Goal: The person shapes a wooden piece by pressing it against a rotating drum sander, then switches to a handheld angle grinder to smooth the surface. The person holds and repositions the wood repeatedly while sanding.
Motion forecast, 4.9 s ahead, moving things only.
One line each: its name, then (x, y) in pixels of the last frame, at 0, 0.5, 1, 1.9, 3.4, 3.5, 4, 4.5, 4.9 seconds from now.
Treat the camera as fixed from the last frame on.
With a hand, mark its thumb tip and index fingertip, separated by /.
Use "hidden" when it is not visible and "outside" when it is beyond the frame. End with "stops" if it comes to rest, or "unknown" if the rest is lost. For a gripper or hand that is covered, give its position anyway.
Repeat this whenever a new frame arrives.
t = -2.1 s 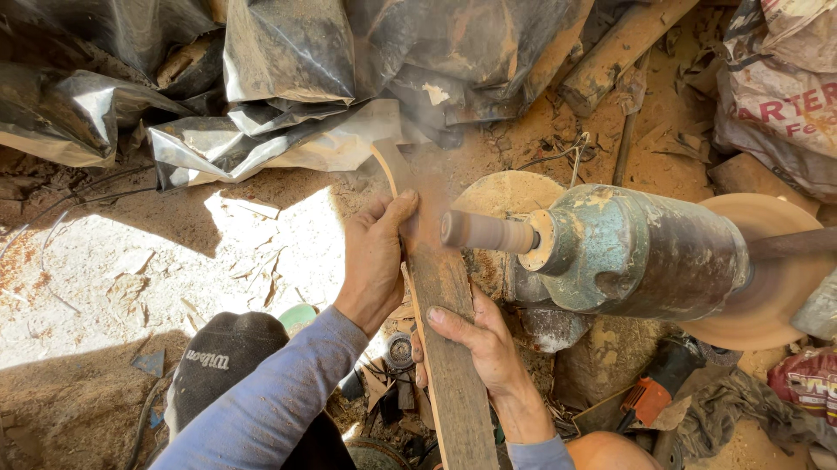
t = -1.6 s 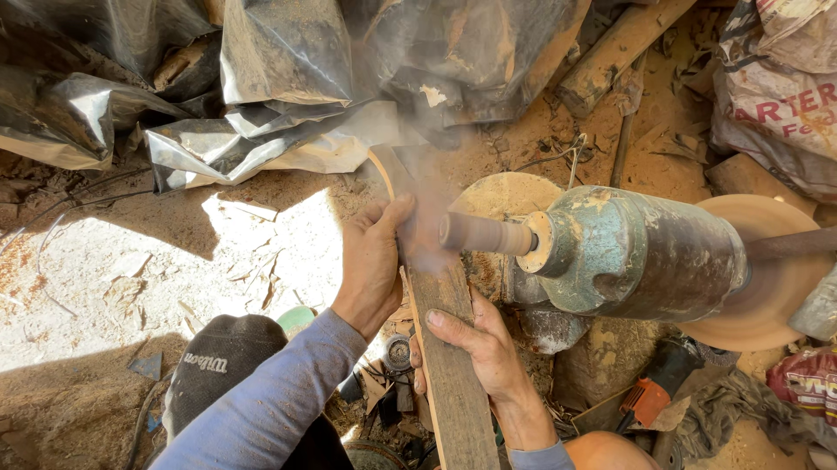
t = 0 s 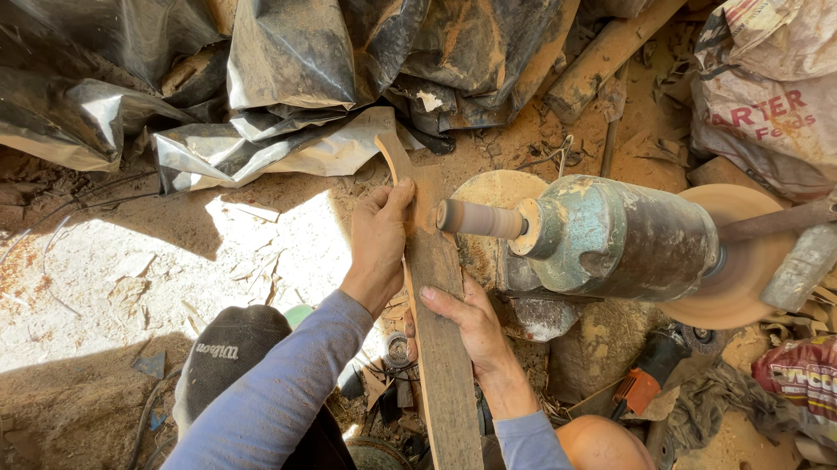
long carved wooden piece: (438, 313) (437, 313) (439, 316) (435, 309) (446, 312) (446, 314) (413, 329) stops
left hand: (405, 180)/(416, 197) (402, 183)/(414, 196) (401, 186)/(415, 196) (406, 174)/(416, 190) (406, 180)/(416, 189) (405, 181)/(417, 192) (371, 206)/(388, 211) (365, 201)/(388, 201) (348, 207)/(377, 209)
right hand: (427, 292)/(419, 275) (426, 293)/(417, 273) (427, 296)/(418, 274) (424, 291)/(414, 275) (434, 297)/(421, 285) (433, 298)/(422, 283) (399, 319)/(396, 285) (389, 322)/(402, 272) (393, 331)/(393, 284)

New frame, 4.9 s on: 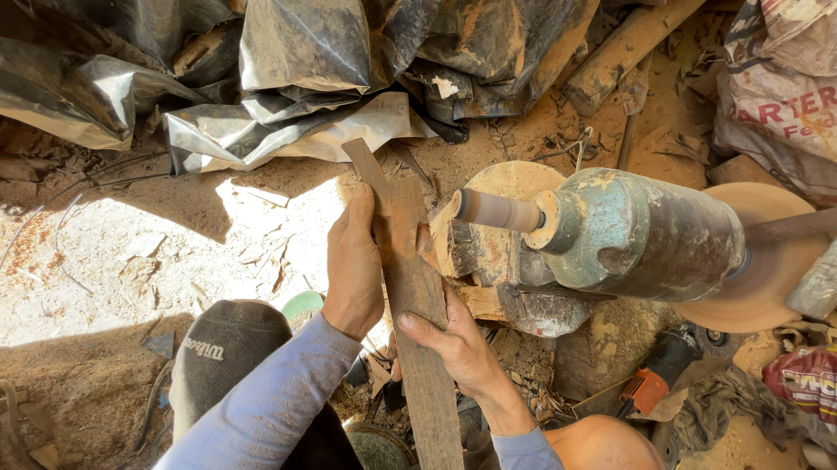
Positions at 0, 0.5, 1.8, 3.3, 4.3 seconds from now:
long carved wooden piece: (418, 319) (420, 331) (421, 329) (422, 311) (459, 340)
left hand: (361, 192)/(390, 196) (362, 205)/(391, 225) (383, 234)/(391, 235) (365, 207)/(397, 204) (413, 253)/(429, 232)
right hand: (403, 319)/(403, 273) (402, 338)/(419, 285) (412, 323)/(406, 278) (413, 303)/(401, 285) (450, 345)/(440, 306)

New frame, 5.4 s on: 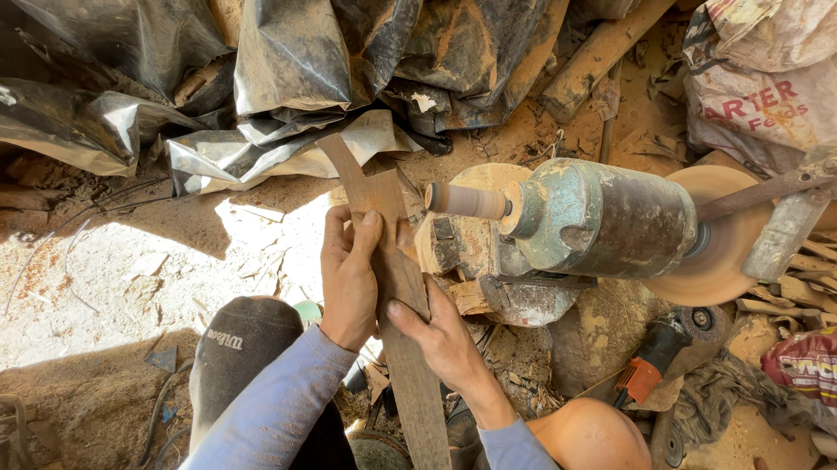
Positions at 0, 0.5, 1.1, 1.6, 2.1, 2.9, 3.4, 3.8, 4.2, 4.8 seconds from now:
long carved wooden piece: (405, 311) (418, 301) (429, 285) (419, 294) (411, 301) (455, 330) (479, 331) (553, 320) (600, 312) (588, 311)
left hand: (371, 215)/(372, 211) (385, 190)/(395, 190) (402, 175)/(412, 182) (379, 189)/(391, 189) (346, 216)/(377, 214) (436, 283)/(441, 239) (458, 295)/(474, 266) (496, 337)/(496, 297) (524, 373)/(522, 341) (521, 368)/(507, 335)
right hand: (392, 305)/(393, 265) (401, 276)/(395, 263) (417, 262)/(409, 250) (406, 275)/(399, 265) (411, 313)/(397, 292) (438, 347)/(454, 319) (461, 354)/(484, 315) (537, 336)/(563, 308) (577, 335)/(608, 299) (578, 333)/(595, 295)

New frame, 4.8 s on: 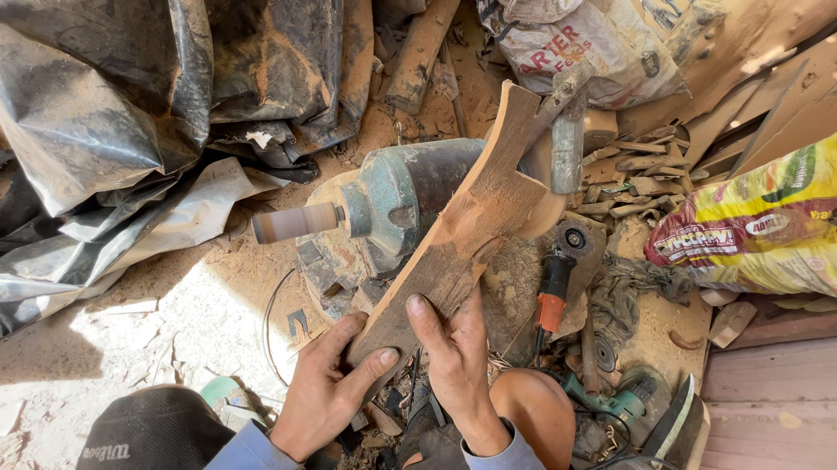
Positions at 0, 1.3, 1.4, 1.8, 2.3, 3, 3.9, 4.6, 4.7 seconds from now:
long carved wooden piece: (432, 279) (433, 287) (431, 287) (396, 276) (471, 337) (427, 166) (416, 179) (447, 194) (450, 194)
left hand: (393, 356)/(380, 330) (394, 362)/(370, 357) (394, 363)/(374, 351) (323, 322)/(343, 321) (346, 337)/(335, 304) (407, 324)/(393, 290) (364, 301)/(373, 271) (381, 312)/(380, 282) (393, 321)/(386, 286)
right hand: (420, 305)/(433, 262) (390, 318)/(443, 243) (386, 316)/(442, 245) (397, 324)/(438, 262) (434, 361)/(413, 301) (436, 290)/(429, 266) (408, 317)/(403, 279) (411, 322)/(404, 296) (413, 319)/(404, 296)

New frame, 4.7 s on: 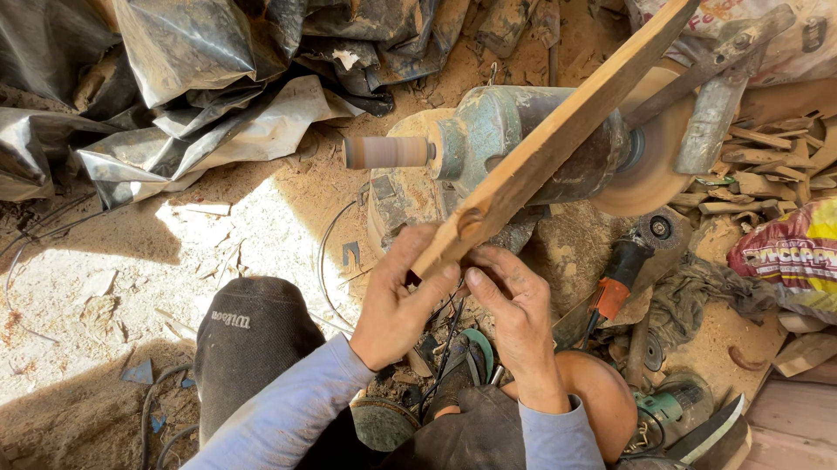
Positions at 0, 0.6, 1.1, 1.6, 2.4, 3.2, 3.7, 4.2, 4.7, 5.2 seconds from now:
long carved wooden piece: (543, 146) (535, 152) (534, 146) (534, 151) (535, 150) (519, 120) (516, 130) (515, 131) (517, 129) (348, 95)
left hand: (455, 272)/(453, 234) (428, 246)/(434, 221) (408, 223)/(429, 219) (403, 221)/(426, 220) (401, 224)/(424, 223) (426, 235)/(429, 203) (433, 247)/(432, 216) (430, 245)/(439, 219) (432, 249)/(439, 217) (351, 277)/(325, 233)
right hand: (473, 275)/(466, 250) (474, 276)/(470, 249) (473, 281)/(471, 245) (465, 285)/(467, 244) (466, 289)/(467, 246) (475, 237)/(504, 203) (473, 234)/(493, 208) (474, 236)/(504, 209) (472, 237)/(498, 211) (379, 299)/(374, 258)

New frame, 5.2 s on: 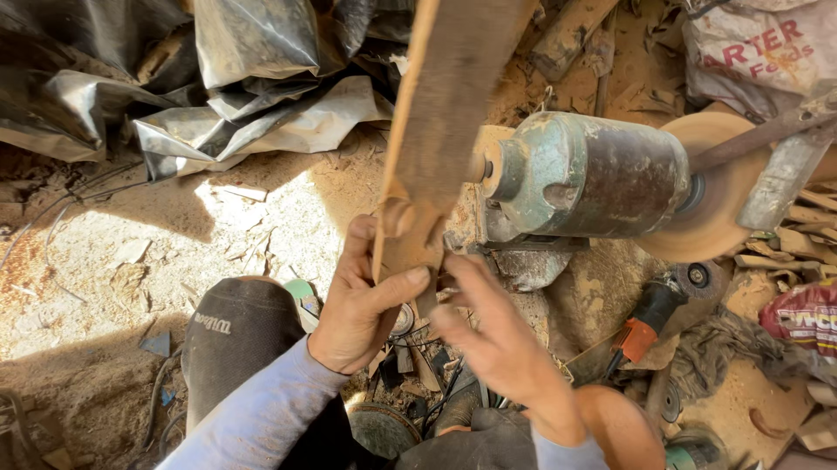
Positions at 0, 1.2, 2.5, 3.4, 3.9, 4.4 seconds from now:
long carved wooden piece: (447, 98) (399, 94) (413, 97) stops
left hand: (417, 278)/(395, 230) (373, 103)/(428, 121) (384, 93)/(431, 106) stops
right hand: (440, 304)/(435, 262) (441, 209)/(434, 226) (446, 190)/(455, 214) (446, 191)/(451, 214) (443, 191)/(450, 216) (441, 195)/(444, 219)

